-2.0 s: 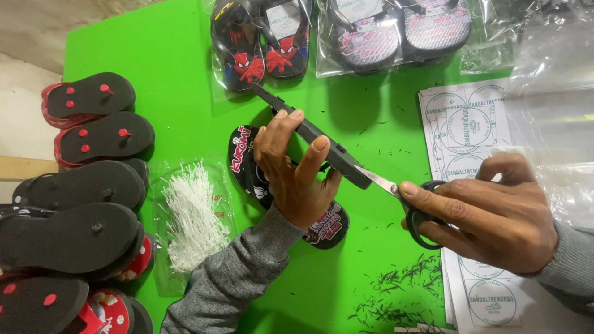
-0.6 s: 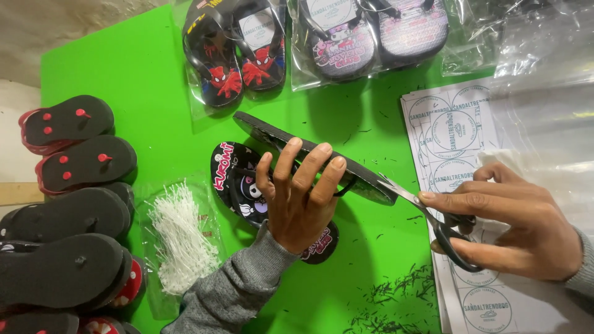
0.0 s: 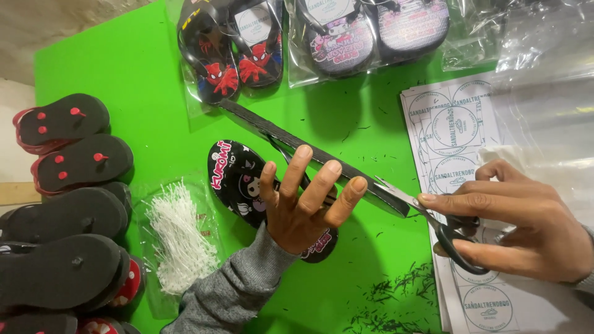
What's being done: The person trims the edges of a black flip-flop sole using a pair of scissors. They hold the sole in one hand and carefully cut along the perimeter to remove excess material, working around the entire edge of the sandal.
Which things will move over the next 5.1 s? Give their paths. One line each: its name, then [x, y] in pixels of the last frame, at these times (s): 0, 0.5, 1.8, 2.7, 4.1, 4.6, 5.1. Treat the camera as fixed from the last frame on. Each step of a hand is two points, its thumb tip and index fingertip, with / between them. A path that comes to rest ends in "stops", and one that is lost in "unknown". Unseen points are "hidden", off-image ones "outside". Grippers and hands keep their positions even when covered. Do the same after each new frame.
black flip-flop with ribbed sole: [316, 156] [317, 162] [308, 180] [305, 185] [310, 190] [312, 195] [313, 198]
black-handled scissors: [432, 218] [430, 225] [431, 214] [421, 227] [426, 228] stops
left hand: [360, 173]/[358, 180] [370, 190]/[363, 193] [325, 194]/[310, 176] [334, 200]/[313, 179] [348, 209]/[323, 186] [334, 202]/[326, 197] [325, 202]/[330, 201]
right hand: [446, 247]/[428, 197] [444, 248]/[426, 207] [429, 244]/[426, 193] [430, 244]/[413, 208] [411, 237]/[427, 210] [412, 251]/[424, 213] [416, 243]/[429, 214]

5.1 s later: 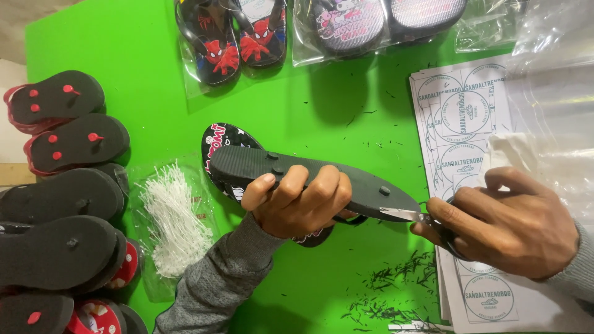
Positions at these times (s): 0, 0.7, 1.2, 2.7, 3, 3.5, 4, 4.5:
black flip-flop with ribbed sole: [316, 183] [317, 184] [317, 185] [317, 165] [318, 165] [318, 166] stops
black-handled scissors: [432, 221] [432, 221] [433, 222] [436, 208] [434, 210] stops
left hand: [328, 188]/[333, 187] [335, 195]/[334, 193] [334, 193]/[335, 193] [344, 178]/[329, 160] [345, 178]/[328, 159] [348, 181]/[330, 160] [345, 177]/[331, 164] [344, 178]/[332, 167]
right hand: [419, 232]/[434, 203] [415, 238]/[431, 205] [414, 242]/[433, 207] [423, 228]/[435, 190] [424, 232]/[436, 192] [421, 236]/[433, 199] [428, 223]/[443, 198] [430, 223]/[443, 197]

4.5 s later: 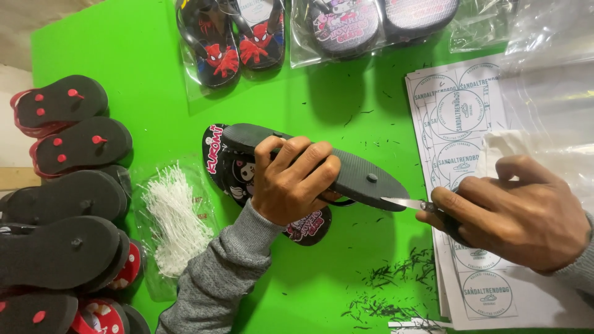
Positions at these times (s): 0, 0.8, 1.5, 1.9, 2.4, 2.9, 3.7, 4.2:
black flip-flop with ribbed sole: [316, 167] [332, 171] [322, 174] stops
black-handled scissors: [432, 209] [446, 213] [437, 221] [436, 226] [436, 225] [433, 225] [433, 216] [433, 223]
left hand: [342, 175]/[331, 164] [380, 218]/[369, 181] [385, 237]/[352, 190] [384, 240]/[352, 190] [385, 240]/[353, 189] [380, 231]/[352, 185] [380, 238]/[350, 186] [380, 240]/[349, 187]
right hand: [429, 220]/[442, 193] [417, 236]/[425, 197] [420, 230]/[428, 194] [428, 229]/[431, 199] [428, 226]/[436, 200] [416, 236]/[431, 199] [420, 221]/[427, 188] [426, 223]/[431, 196]

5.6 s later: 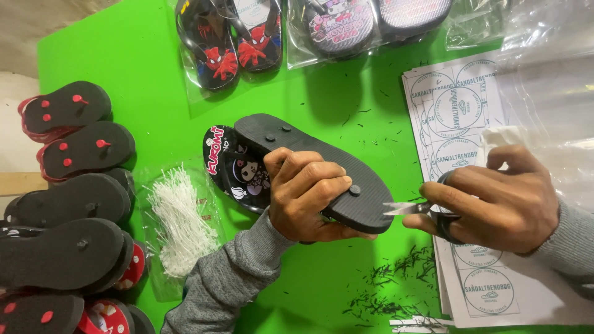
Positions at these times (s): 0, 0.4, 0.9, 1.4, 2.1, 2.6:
black flip-flop with ribbed sole: [316, 173] [331, 174] [353, 187] [364, 161] [393, 177] [414, 166]
black-handled scissors: [431, 209] [442, 199] [440, 215] [459, 219] [467, 194] [505, 157]
left hand: [376, 236]/[346, 184] [339, 213]/[346, 185] [369, 222]/[362, 190] [372, 238]/[377, 248] [353, 266]/[364, 265] [351, 199]/[328, 179]
right hand: [407, 224]/[430, 188] [409, 216]/[423, 178] [461, 191]/[413, 188] [419, 236]/[427, 184] [433, 204]/[443, 145] [466, 158]/[478, 131]

